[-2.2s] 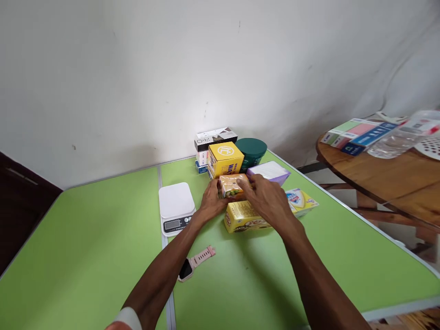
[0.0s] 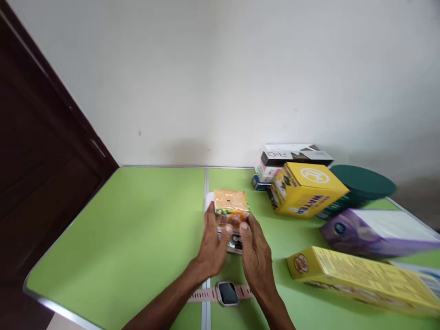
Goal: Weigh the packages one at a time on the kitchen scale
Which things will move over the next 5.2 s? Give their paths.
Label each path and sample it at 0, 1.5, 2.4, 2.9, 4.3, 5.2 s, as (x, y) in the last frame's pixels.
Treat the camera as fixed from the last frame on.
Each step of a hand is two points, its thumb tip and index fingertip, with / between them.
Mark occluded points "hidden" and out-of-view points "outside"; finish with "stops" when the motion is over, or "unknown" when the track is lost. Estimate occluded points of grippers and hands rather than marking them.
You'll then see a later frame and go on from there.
small orange packet: (231, 207) hidden (151, 164) stops
yellow snack box with red logo: (361, 280) (361, 280) (373, 282) (243, 204) (232, 204) (171, 164)
right hand: (244, 223)/(241, 210) (161, 230)/(162, 212) outside/(417, 295) (277, 227)/(272, 211) (256, 225)/(257, 210) (176, 170)/(182, 167)

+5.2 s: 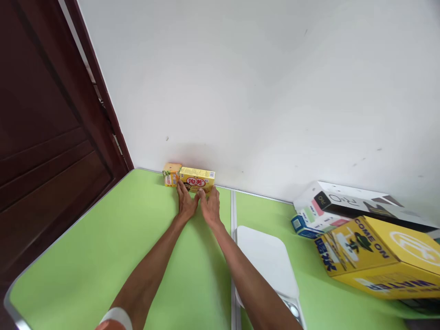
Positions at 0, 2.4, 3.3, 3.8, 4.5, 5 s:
white and yellow soap box: hidden outside (261, 249) (254, 247) (264, 253) (236, 228)
left hand: (201, 192)/(180, 180) outside (253, 259)/(231, 232) (210, 231)/(196, 216) (248, 267)/(232, 236) (224, 236)/(217, 219)
right hand: (202, 188)/(207, 184) outside (288, 259)/(276, 242) (334, 284)/(318, 267) (304, 281)/(291, 258) (252, 241)/(245, 228)

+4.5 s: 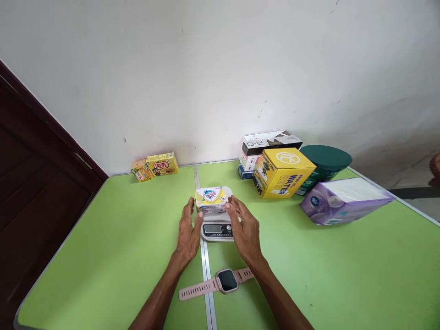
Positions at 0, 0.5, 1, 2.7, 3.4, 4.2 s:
white and yellow soap box: (211, 199) (191, 191) (166, 175) stops
purple tissue pack: (344, 202) (344, 202) (344, 202) (347, 199) (269, 208) (223, 191)
pink smartwatch: (227, 280) (227, 280) hidden (264, 269) (222, 303) (211, 282)
left hand: (198, 211)/(191, 198) (182, 199)/(178, 190) (162, 180)/(160, 178) (258, 256)/(267, 254) (193, 279)/(249, 304) (196, 289)/(226, 272)
right hand: (228, 203)/(228, 196) (196, 193)/(198, 189) (170, 174)/(169, 177) (313, 205)/(366, 199) (239, 224)/(272, 209) (208, 209)/(230, 187)

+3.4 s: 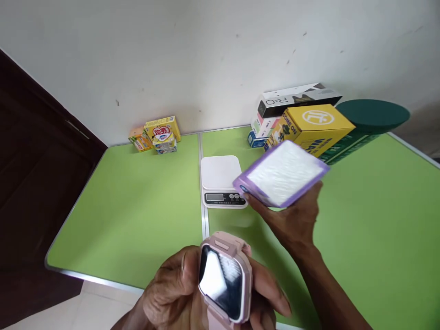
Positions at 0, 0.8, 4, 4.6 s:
purple tissue pack: (282, 175) (229, 159) (139, 153) (139, 153)
pink smartwatch: (224, 280) (213, 253) (244, 256) (230, 254)
left hand: (190, 253)/(256, 278) (194, 260)/(230, 242) (247, 281)/(241, 282) (228, 256)/(223, 255)
right hand: (245, 192)/(286, 176) (211, 178)/(237, 154) (123, 153)/(141, 139) (252, 158)/(259, 149)

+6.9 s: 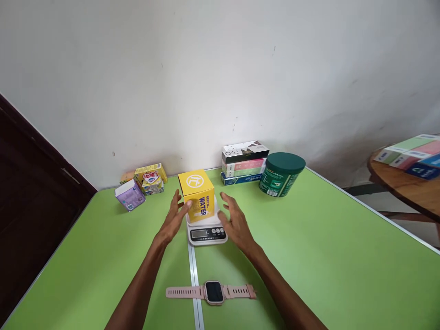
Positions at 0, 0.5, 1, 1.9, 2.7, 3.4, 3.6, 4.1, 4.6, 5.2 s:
yellow WATER cube box: (197, 194) (197, 194) (197, 194) (168, 193) (152, 191) stops
dark green round tub: (282, 174) (282, 174) (282, 174) (282, 174) (282, 174) (282, 174) (282, 174) (282, 174) (282, 172) (266, 203)
left hand: (185, 203)/(179, 191) (161, 207)/(169, 201) (166, 206)/(172, 202) (170, 210)/(161, 200) (148, 206)/(141, 201) (136, 204)/(134, 202) (136, 211)/(133, 209) (227, 204)/(217, 194) unknown
right hand: (220, 210)/(218, 194) (229, 202)/(228, 196) (227, 204)/(226, 197) (174, 209)/(177, 195) (159, 199)/(164, 189) (216, 208)/(221, 188) (251, 196)/(275, 182) (317, 176)/(307, 171) (318, 171)/(286, 177) (301, 201)/(273, 206)

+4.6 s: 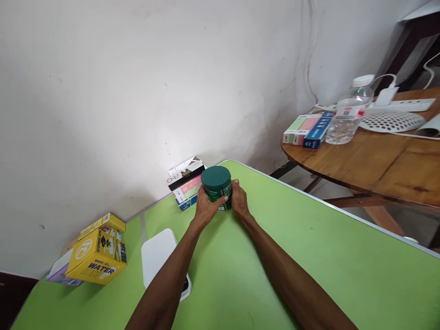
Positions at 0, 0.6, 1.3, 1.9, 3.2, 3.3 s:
dark green round tub: (217, 187) (206, 231) (142, 253) (152, 250) (100, 289) (79, 312)
right hand: (237, 180)/(224, 189) (225, 224)/(213, 233) (153, 239)/(153, 251) (179, 233)/(177, 232) (111, 307)/(111, 278) outside/(89, 298)

